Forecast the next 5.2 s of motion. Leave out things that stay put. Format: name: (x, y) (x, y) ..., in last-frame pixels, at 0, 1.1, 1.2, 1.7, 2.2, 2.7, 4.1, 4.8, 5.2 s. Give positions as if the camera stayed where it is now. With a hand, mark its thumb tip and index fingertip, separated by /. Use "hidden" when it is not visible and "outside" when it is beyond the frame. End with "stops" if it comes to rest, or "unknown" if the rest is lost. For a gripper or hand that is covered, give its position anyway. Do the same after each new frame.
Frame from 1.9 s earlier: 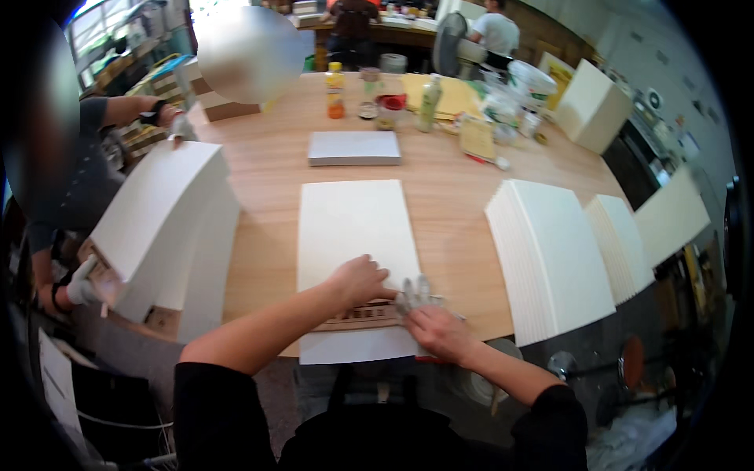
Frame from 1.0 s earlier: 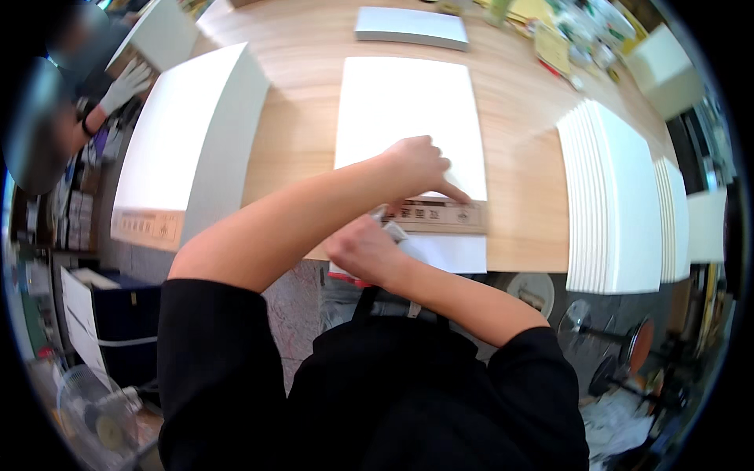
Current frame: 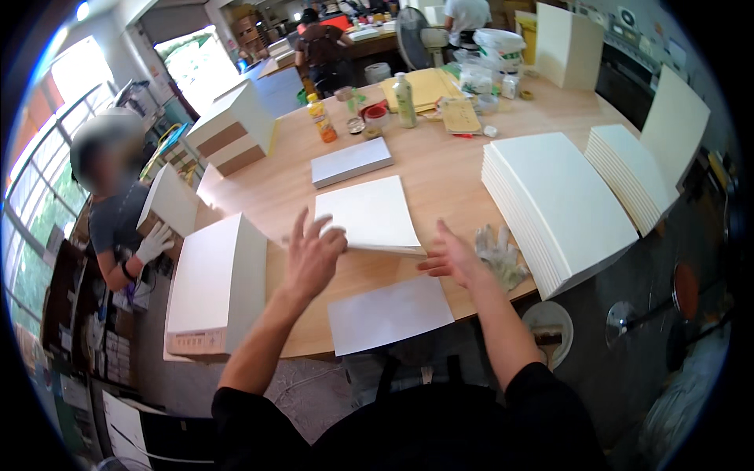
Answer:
white paper pad: (368, 218) (209, 281) stops
white paper pad: (565, 203) (565, 203) (565, 203) (565, 203) (583, 201) (534, 193) (377, 252) (373, 246) (373, 246)
brown printed label strip: (371, 250) (194, 337) stops
left hand: (339, 246)/(340, 246) (179, 337)/(170, 323) (168, 331)/(160, 316) (544, 244)/(560, 224) (560, 236)/(572, 226) (482, 188)/(485, 177) (340, 338)/(332, 319) (339, 338)/(332, 318) (382, 329)/(366, 297)
right hand: (433, 232)/(427, 245) (277, 294)/(278, 284) (295, 304)/(294, 299) (497, 302)/(505, 288) (521, 304)/(538, 296) (594, 283)/(558, 278) (445, 269)/(445, 264) (442, 274)/(441, 266) (459, 263)/(456, 262)

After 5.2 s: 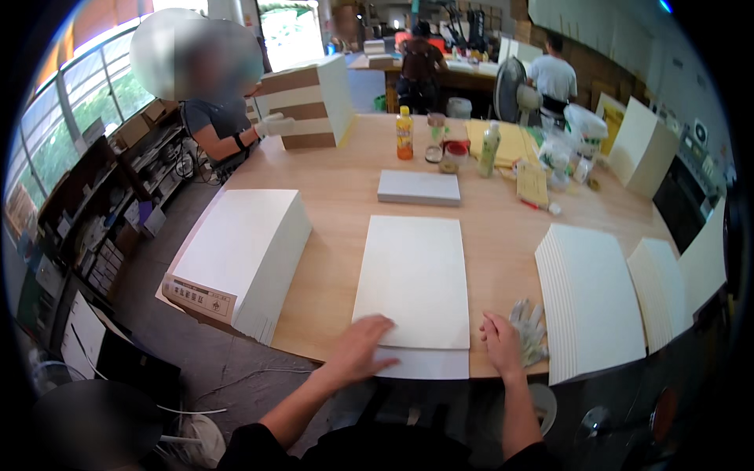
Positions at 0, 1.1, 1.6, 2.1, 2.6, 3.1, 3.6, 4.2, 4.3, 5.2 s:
white work glove with red cuff: (528, 332) (528, 332) (528, 332) (462, 333) (390, 345) (518, 331) stops
white paper pad: (415, 280) (415, 280) (415, 280) (415, 280) (415, 280) (415, 280) (429, 256) (234, 256) (235, 257) (244, 245)
brown printed label strip: (418, 363) (421, 334) (414, 334) (408, 337) (412, 334) (415, 332) (422, 277) (217, 297) (216, 295) (200, 294)
left hand: (392, 360)/(389, 324) (398, 334)/(385, 325) (411, 324)/(452, 325) (406, 329)/(455, 329) (412, 326)/(457, 328) (404, 346)/(419, 329) (372, 247)/(375, 245) (192, 304)/(184, 282) (190, 302)/(183, 280) (568, 347)/(587, 335)
right hand: (486, 322)/(483, 320) (458, 336)/(471, 334) (495, 314)/(499, 308) (469, 355)/(465, 346) (361, 360)/(360, 352) (514, 337)/(516, 329) (458, 269)/(440, 277) (265, 242)/(274, 245) (267, 240)/(276, 247) (523, 386)/(521, 383)

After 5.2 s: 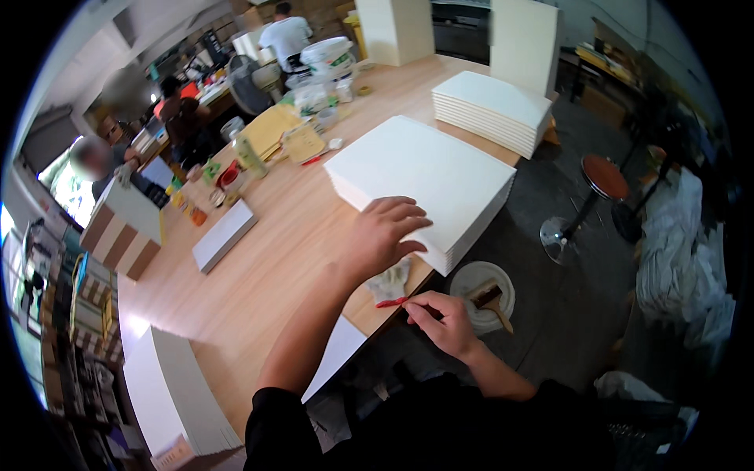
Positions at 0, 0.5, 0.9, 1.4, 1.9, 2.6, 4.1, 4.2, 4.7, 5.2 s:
white work glove with red cuff: (389, 283) (389, 283) (389, 283) (389, 283) (389, 283) (389, 283) (389, 283) (389, 283) (389, 283) (369, 269)
white paper pad: (422, 183) (429, 171) (385, 191) (277, 289) (277, 307) (277, 309) (265, 306) stops
brown printed label strip: (336, 353) (336, 353) (336, 353) (336, 353) (336, 353) (336, 353) (324, 340) (321, 335) (322, 345) (319, 341)
left hand: (415, 245)/(422, 221) (433, 216)/(433, 200) (326, 202)/(326, 189) (240, 337)/(254, 339) (262, 357)/(264, 364) (291, 401)/(271, 386) (297, 372)/(287, 366) (295, 365)/(284, 364) (294, 364)/(281, 361) (297, 348)/(322, 311)
right hand: (408, 310)/(406, 308) (428, 276)/(452, 232) (481, 241)/(455, 246) (344, 281)/(333, 274) (335, 290)/(334, 281) (341, 297)/(339, 293) (345, 322)/(345, 311) (337, 316)/(343, 307) (333, 314)/(346, 307) (362, 267)/(356, 260)

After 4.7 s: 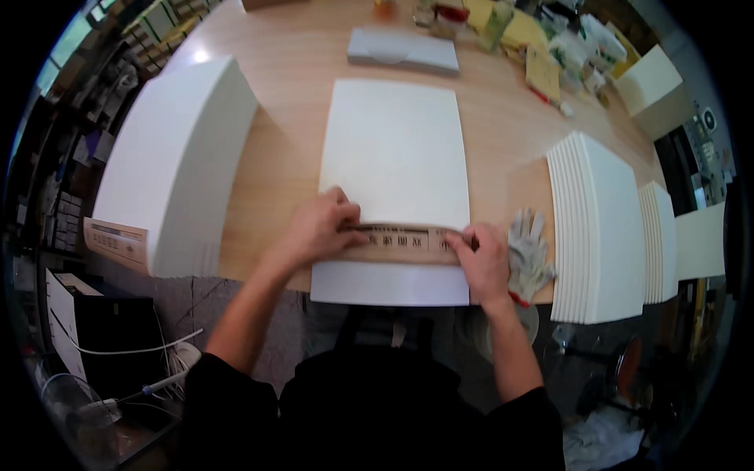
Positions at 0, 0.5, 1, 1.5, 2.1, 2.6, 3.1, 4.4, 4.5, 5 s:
white work glove with red cuff: (528, 254) (522, 243) (449, 241) (383, 251) (506, 248) (521, 248) stops
white paper pad: (396, 165) (396, 165) (396, 165) (396, 165) (396, 165) (336, 121) (169, 159) (161, 143) stops
white paper pad: (613, 226) (613, 226) (613, 226) (613, 226) (613, 226) (613, 226) (613, 226) (613, 226) (610, 236) (600, 206)
brown printed label strip: (395, 243) (398, 235) (391, 241) (406, 237) (399, 235) (306, 163) (145, 224) hidden hidden hidden
left hand: (362, 240)/(351, 224) (378, 226)/(440, 221) (383, 228)/(440, 225) (384, 224)/(444, 225) (379, 237)/(387, 227) (225, 156)/(233, 150) (127, 239)/(112, 213) (577, 280)/(598, 278) (580, 277)/(595, 278) (592, 182)/(598, 175)
right hand: (449, 238)/(467, 245) (515, 232)/(517, 221) (439, 271)/(435, 261) (355, 266)/(343, 252) (511, 234)/(511, 227) (400, 144)/(377, 143) (195, 124)/(215, 118) (541, 313)/(553, 316) (538, 310)/(550, 315) (598, 327)/(578, 302)

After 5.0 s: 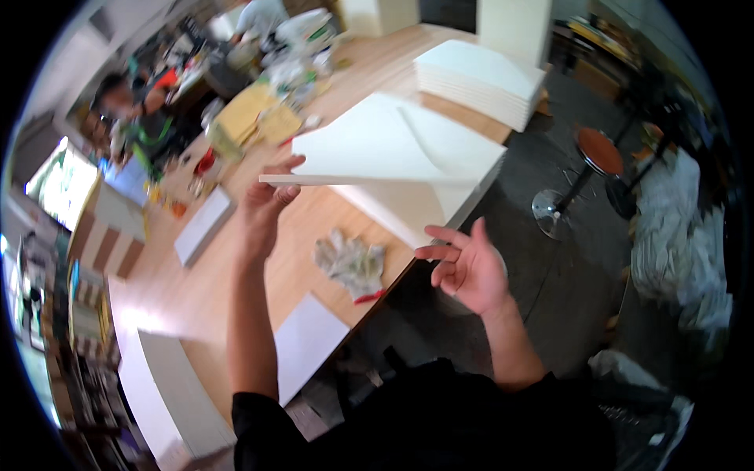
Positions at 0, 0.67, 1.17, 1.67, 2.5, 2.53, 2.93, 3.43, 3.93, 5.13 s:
white work glove with red cuff: (351, 265) (351, 265) (351, 265) (351, 265) (351, 265) (351, 265) (351, 265) (351, 265) (351, 265) (327, 300)
white paper pad: (365, 159) (265, 293) (270, 292) (261, 302) stops
left hand: (298, 189)/(297, 179) (243, 344)/(252, 348) (248, 367)/(246, 366) (286, 393)/(261, 380) (282, 394)/(259, 379) (282, 394)/(258, 378) (283, 395)/(259, 379) (312, 377)/(277, 346) (285, 378)/(268, 359) (290, 343)/(317, 297)
right hand: (460, 229)/(423, 237) (319, 278)/(316, 274) (318, 280)/(319, 274) (323, 284)/(321, 276) (320, 289)/(319, 281) (319, 289)/(318, 281) (318, 290)/(317, 282) (327, 278)/(321, 270) (334, 319)/(322, 304) (332, 286)/(323, 281)

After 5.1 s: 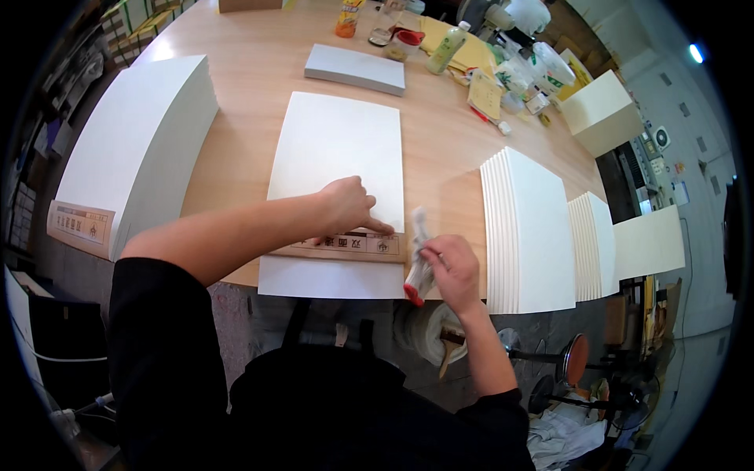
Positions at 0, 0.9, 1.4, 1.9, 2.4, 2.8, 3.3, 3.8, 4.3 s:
white work glove with red cuff: (418, 259) (444, 255) (451, 257) stops
white paper pad: (339, 171) (339, 171) (344, 142) (140, 109) (115, 145) (119, 136) stops
white paper pad: (542, 227) (542, 227) (542, 227) (542, 227) (542, 227) (542, 227) (542, 227) (549, 235) (498, 230)
brown printed label strip: (339, 245) (337, 242) (353, 194) (104, 202) (96, 218) (71, 230) stops
left hand: (318, 239)/(385, 235) (321, 234)/(381, 224) (314, 182)/(312, 178) (74, 204)/(70, 182) (75, 229)/(66, 204) (74, 162)/(90, 117) (507, 282)/(528, 276) (529, 266)/(547, 262) (485, 196)/(498, 180)
right hand: (426, 252)/(428, 241) (440, 260)/(439, 253) (438, 192)/(437, 191) (194, 94)/(192, 88) (156, 128)/(169, 125) (417, 241)/(421, 231) (445, 299)/(453, 288) (485, 299)/(521, 292) (524, 309)/(509, 287)

